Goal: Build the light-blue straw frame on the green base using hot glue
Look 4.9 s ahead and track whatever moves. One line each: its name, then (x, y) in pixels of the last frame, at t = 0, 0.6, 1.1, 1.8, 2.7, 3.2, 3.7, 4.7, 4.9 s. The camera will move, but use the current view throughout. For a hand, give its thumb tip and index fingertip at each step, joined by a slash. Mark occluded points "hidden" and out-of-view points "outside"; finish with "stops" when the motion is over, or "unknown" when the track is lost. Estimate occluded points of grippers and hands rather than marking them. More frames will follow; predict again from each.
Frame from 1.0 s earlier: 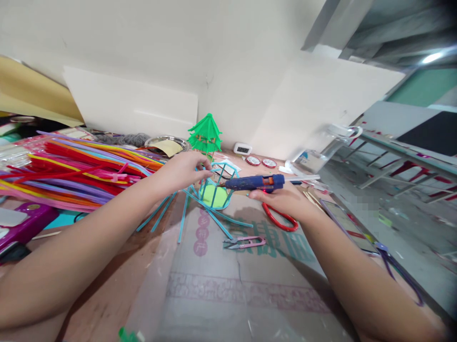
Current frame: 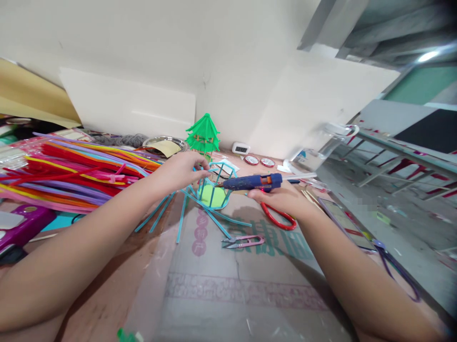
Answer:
dark blue hot glue gun: (254, 181) (259, 186) (279, 175) (274, 179) (272, 178) (271, 179) (274, 177) (273, 182) (284, 165)
right hand: (245, 191)/(244, 194) (247, 195)/(251, 195) (267, 185)/(274, 194) (263, 189)/(263, 190) (262, 189)/(265, 192) (262, 190)/(262, 192) (263, 188)/(262, 189) (265, 190)/(260, 188) (273, 174)/(269, 188)

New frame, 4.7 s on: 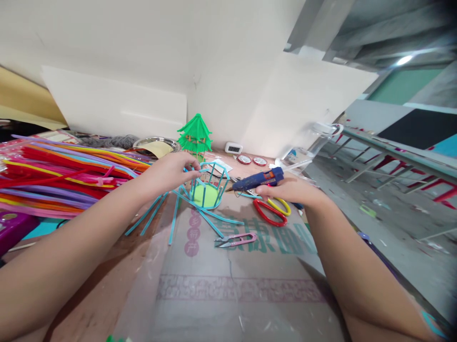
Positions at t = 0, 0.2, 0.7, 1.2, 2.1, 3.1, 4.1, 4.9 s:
dark blue hot glue gun: (258, 180) (268, 163) (239, 154) (235, 159) stops
left hand: (202, 172)/(198, 175) (201, 170)/(197, 171) (197, 156)/(197, 156) (200, 161)/(198, 166) (211, 179)/(206, 183) (205, 174)/(207, 176) (200, 179)/(203, 181) (217, 184)/(214, 182)
right hand: (255, 188)/(252, 187) (262, 172)/(259, 186) (236, 161)/(242, 165) (250, 168)/(256, 166) (227, 172)/(225, 174) (225, 179)/(225, 181) (222, 183)/(224, 187) (221, 185)/(224, 187)

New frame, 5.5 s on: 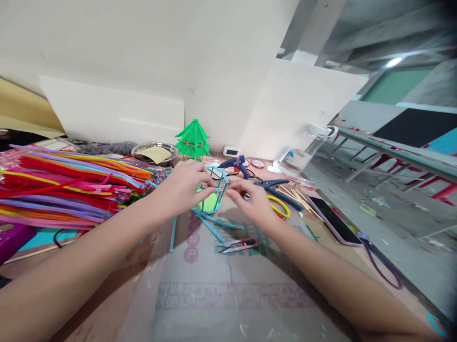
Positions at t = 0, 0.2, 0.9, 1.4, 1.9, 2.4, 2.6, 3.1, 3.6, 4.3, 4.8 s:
right hand: (227, 188)/(228, 193) (221, 201)/(217, 196) (218, 200)/(212, 200) (220, 201)/(215, 196) (221, 200)/(217, 197) (219, 202)/(214, 200) (218, 202)/(214, 200) (216, 203)/(211, 201) stops

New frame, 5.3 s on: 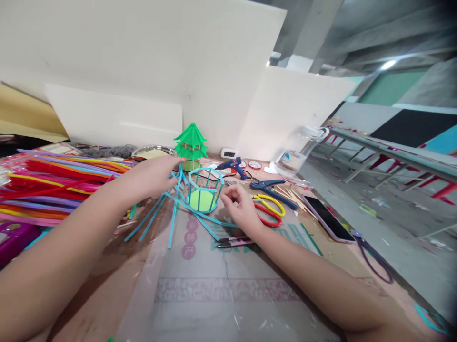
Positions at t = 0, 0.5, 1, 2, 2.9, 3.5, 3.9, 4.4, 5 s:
light-blue straw frame on green base: (204, 192) (208, 191) (209, 189) (209, 190) (210, 190) (217, 185) stops
left hand: (178, 177)/(188, 167) (195, 193)/(200, 177) (195, 177)/(204, 176) (200, 181)/(202, 184) (197, 197)/(199, 189) (199, 191)/(204, 179) stops
right hand: (221, 196)/(224, 195) (220, 198)/(218, 200) (219, 199)/(218, 200) (219, 199)/(219, 202) (225, 194)/(225, 197) (228, 191)/(225, 189) stops

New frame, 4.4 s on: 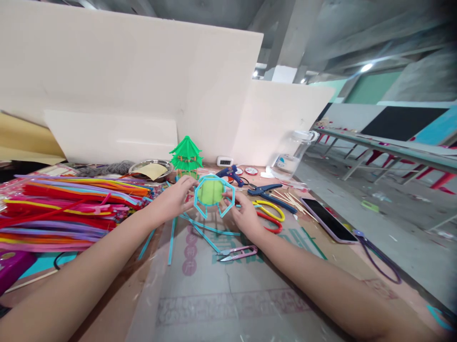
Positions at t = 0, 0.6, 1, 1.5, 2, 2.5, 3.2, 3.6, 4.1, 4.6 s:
light-blue straw frame on green base: (214, 195) (212, 194) (215, 201) (216, 203) (217, 203) (212, 203) (212, 203) (212, 203) (209, 203) (211, 198)
left hand: (195, 200)/(200, 191) (195, 200)/(200, 189) (197, 211)/(205, 208) (197, 212)/(204, 213) (196, 206)/(198, 207) (195, 196)/(199, 194) (196, 196)/(199, 193) (195, 195)/(200, 192) (194, 197)/(197, 199) (195, 212)/(204, 199)

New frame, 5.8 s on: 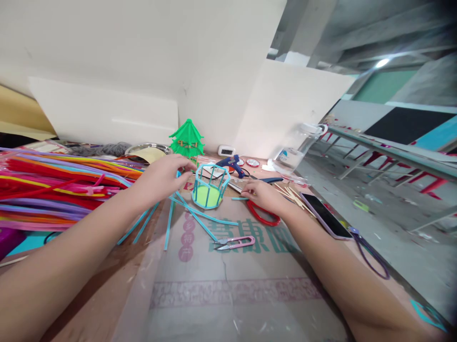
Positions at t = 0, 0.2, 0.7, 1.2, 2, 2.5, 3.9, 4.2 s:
left hand: (191, 174)/(196, 171) (204, 182)/(207, 181) (206, 186)/(208, 183) (205, 185)/(208, 183) (207, 185)/(206, 187) (205, 184)/(207, 185) (203, 177)/(196, 179) (202, 174)/(200, 175)
right hand: (243, 192)/(242, 196) (245, 184)/(243, 188) (215, 201)/(210, 197) (208, 197)/(204, 196) (207, 199)/(204, 198) (207, 199)/(204, 198) (213, 198)/(210, 203) (239, 182)/(236, 185)

